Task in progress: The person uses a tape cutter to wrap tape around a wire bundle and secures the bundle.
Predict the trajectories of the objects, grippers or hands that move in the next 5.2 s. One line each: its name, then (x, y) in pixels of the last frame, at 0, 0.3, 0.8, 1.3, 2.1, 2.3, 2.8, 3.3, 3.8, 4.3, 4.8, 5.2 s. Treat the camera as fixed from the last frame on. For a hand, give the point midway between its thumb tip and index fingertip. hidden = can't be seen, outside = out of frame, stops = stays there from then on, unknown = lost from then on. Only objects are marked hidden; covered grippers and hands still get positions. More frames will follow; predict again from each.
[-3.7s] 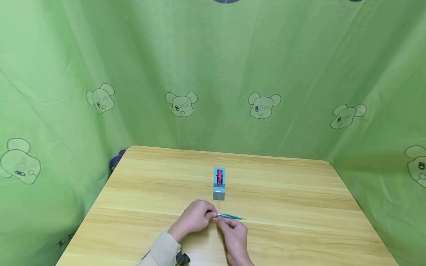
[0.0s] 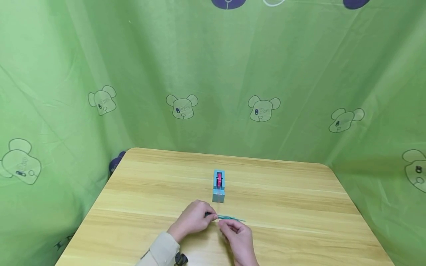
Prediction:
right hand: (230, 219) (231, 217) (236, 207) (239, 197) (239, 192) (238, 194) (236, 200) (234, 205) (230, 212) (230, 217) stops

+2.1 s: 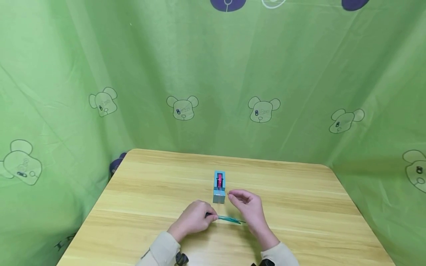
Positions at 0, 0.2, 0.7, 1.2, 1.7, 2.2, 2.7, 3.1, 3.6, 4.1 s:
right hand: (239, 193) (238, 195) (236, 201) (234, 205) (231, 213) (230, 218) (230, 218) (229, 218) stops

